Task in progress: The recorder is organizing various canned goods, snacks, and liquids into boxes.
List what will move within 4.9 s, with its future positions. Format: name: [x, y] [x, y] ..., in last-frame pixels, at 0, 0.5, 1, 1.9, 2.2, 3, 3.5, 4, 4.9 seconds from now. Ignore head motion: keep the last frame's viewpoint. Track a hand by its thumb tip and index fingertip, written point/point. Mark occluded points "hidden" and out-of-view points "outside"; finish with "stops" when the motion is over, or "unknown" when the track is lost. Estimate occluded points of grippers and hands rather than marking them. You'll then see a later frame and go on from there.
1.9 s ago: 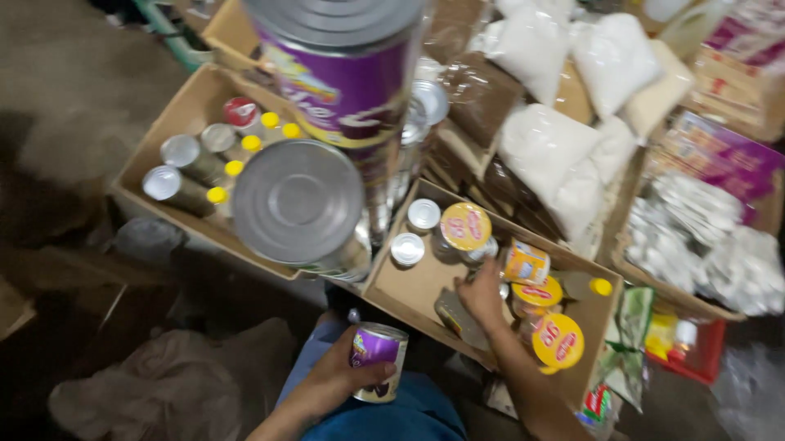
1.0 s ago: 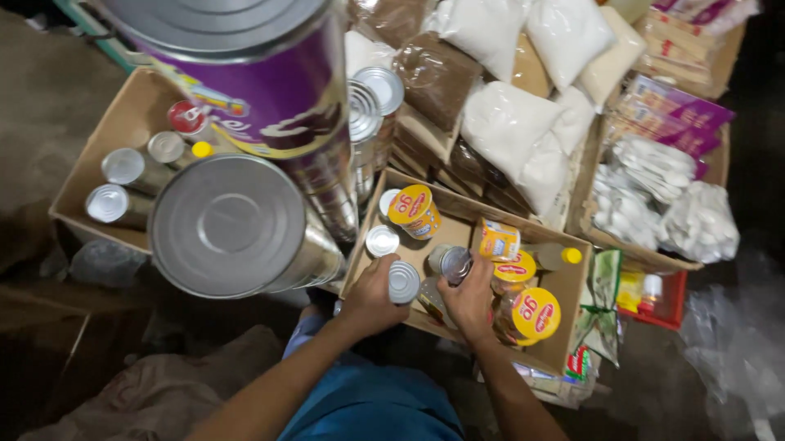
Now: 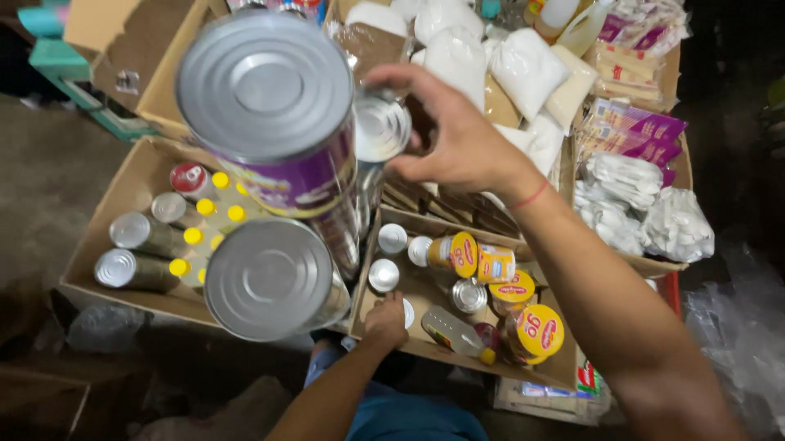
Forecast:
purple ube can: [402, 314] [401, 312] [410, 314] [405, 357] [419, 349] [380, 395] [378, 389] [379, 381] [382, 408]
blue and white labelled can: [378, 129] [352, 135] [368, 144] stops
blue and white labelled can: [383, 276] [383, 276] [383, 276] [461, 293] [490, 320] [501, 195] [393, 71] [365, 58] [354, 70]
left hand: [401, 333]/[396, 295] [399, 333]/[395, 292] [405, 337]/[402, 295] [394, 344]/[415, 323] [399, 312]/[433, 329] [374, 368]/[394, 361] [371, 365]/[389, 351] [377, 357]/[393, 349] [379, 393]/[385, 378]
right hand: [391, 170]/[371, 84] [357, 166]/[325, 73] [413, 235]/[411, 214] [483, 300]/[461, 271] [530, 306]/[477, 288] [522, 224]/[498, 176] [383, 150]/[387, 11] [365, 139]/[354, 0] [385, 256]/[407, 229]

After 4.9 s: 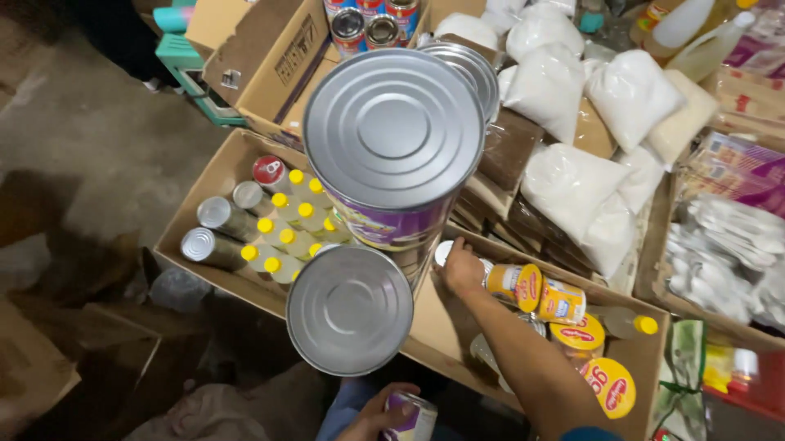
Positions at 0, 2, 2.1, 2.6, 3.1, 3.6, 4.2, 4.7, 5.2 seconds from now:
purple ube can: [408, 419] [265, 415] [231, 407] [243, 382] [232, 365] [215, 342] [318, 414] [502, 421] [702, 314]
green pandan can: [446, 255] hidden [492, 381] [323, 303] [351, 293] [317, 300] stops
left hand: [408, 403]/[415, 390] outside/[310, 343] outside/[269, 343] outside/[293, 341] [176, 438]/[283, 328] [153, 387]/[263, 302] [305, 437]/[338, 367] outside/[433, 400] [163, 224]/[183, 137]

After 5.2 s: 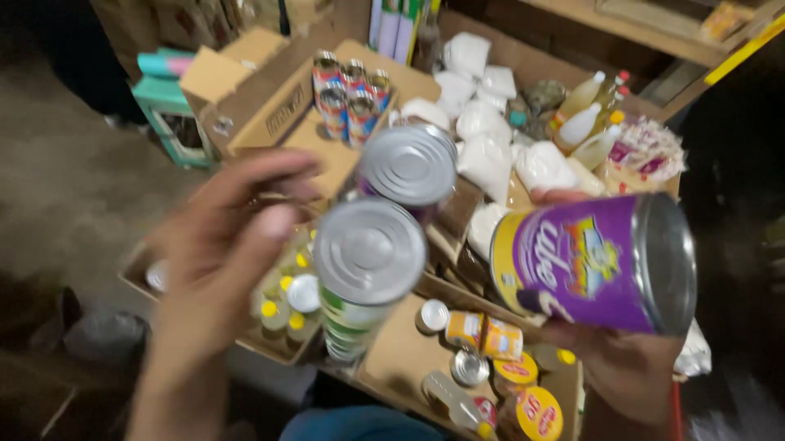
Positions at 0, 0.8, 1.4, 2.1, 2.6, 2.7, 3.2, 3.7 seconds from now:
purple ube can: [591, 262] [445, 156] [438, 152] [405, 146] stops
unlabelled silver can: [432, 316] hidden hidden [436, 313] [424, 323] [425, 329] [498, 370] [489, 374]
left hand: [286, 215]/[296, 165] [345, 258]/[340, 148] [349, 245]/[351, 149] [259, 360]/[254, 326] unknown
right hand: [547, 325]/[591, 202] [402, 218]/[473, 112] [449, 217]/[495, 118] [430, 330]/[448, 307] [425, 323]/[447, 304] [441, 323]/[453, 310] [545, 378]/[500, 362] [520, 391]/[517, 372]

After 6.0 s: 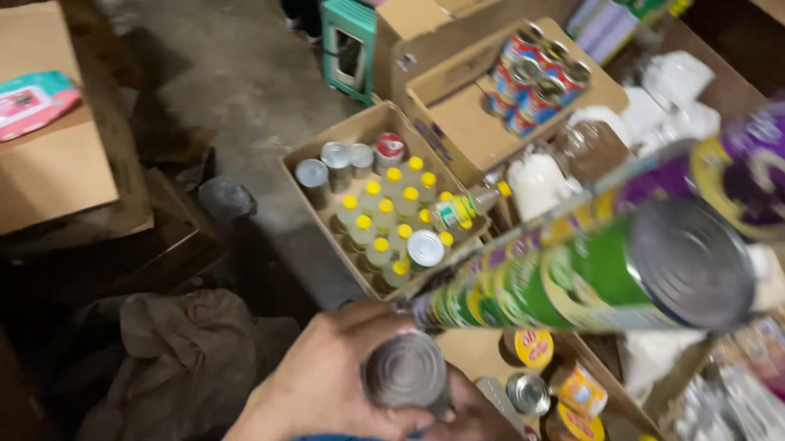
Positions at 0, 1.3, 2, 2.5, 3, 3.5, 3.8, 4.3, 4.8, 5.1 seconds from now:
unlabelled silver can: [406, 374] [394, 149] [386, 152] [387, 156] [406, 101] [406, 135] [396, 152] [388, 159] stops
left hand: [416, 413]/[419, 330] [345, 167]/[334, 140] [338, 172]/[337, 141] [338, 170]/[337, 146] [337, 170]/[337, 155] stops
right hand: [417, 420]/[391, 348] [391, 160]/[394, 125] [382, 163]/[390, 127] [391, 165]/[388, 133] [415, 95]/[405, 101] [398, 136]/[407, 119] [386, 160]/[395, 130] [387, 170]/[389, 139] [393, 172]/[393, 143] [400, 170]/[389, 143]

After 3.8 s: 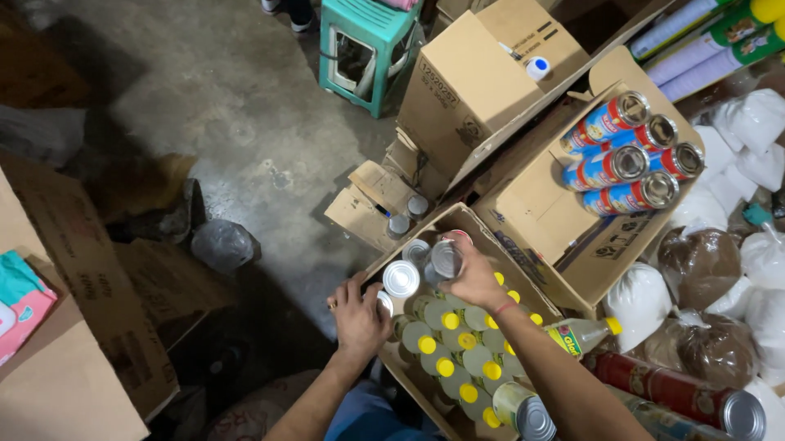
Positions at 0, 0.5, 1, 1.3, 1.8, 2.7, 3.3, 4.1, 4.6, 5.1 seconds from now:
unlabelled silver can: [444, 261] [428, 258] [426, 254] [425, 256] [422, 249] [415, 238] stops
left hand: [380, 307]/[378, 285] [380, 305]/[380, 287] [382, 304]/[381, 280] [382, 302]/[382, 284] [382, 301]/[382, 286] [421, 326]/[425, 305] outside/[498, 433] outside outside outside
right hand: [439, 285]/[444, 238] [433, 282]/[431, 240] [437, 276]/[433, 238] [444, 272]/[428, 238] [428, 275]/[436, 228] outside/[457, 410] outside outside [600, 437]/[611, 425] [581, 408]/[593, 396]

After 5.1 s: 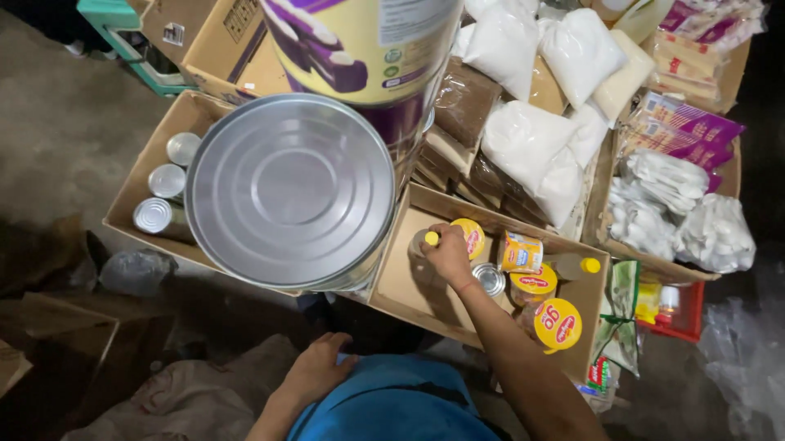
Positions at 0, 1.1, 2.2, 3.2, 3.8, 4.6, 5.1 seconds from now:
clear bottle with yellow cap: [424, 244] [418, 268] hidden hidden hidden hidden [444, 317]
clear bottle with yellow cap: [574, 266] [599, 301] [26, 353] [146, 131] [204, 173] [174, 168] [174, 168]
left hand: [355, 359]/[349, 340] [360, 375]/[352, 357] [227, 294]/[256, 286] [206, 158]/[198, 134] [222, 188]/[218, 166] [228, 236]/[213, 217] [203, 251]/[197, 242]
right hand: [423, 244]/[433, 229] [611, 283]/[627, 275] [200, 333]/[203, 307] [219, 272]/[235, 250] [290, 314]/[309, 300] [433, 315]/[442, 300] [449, 308]/[453, 289]

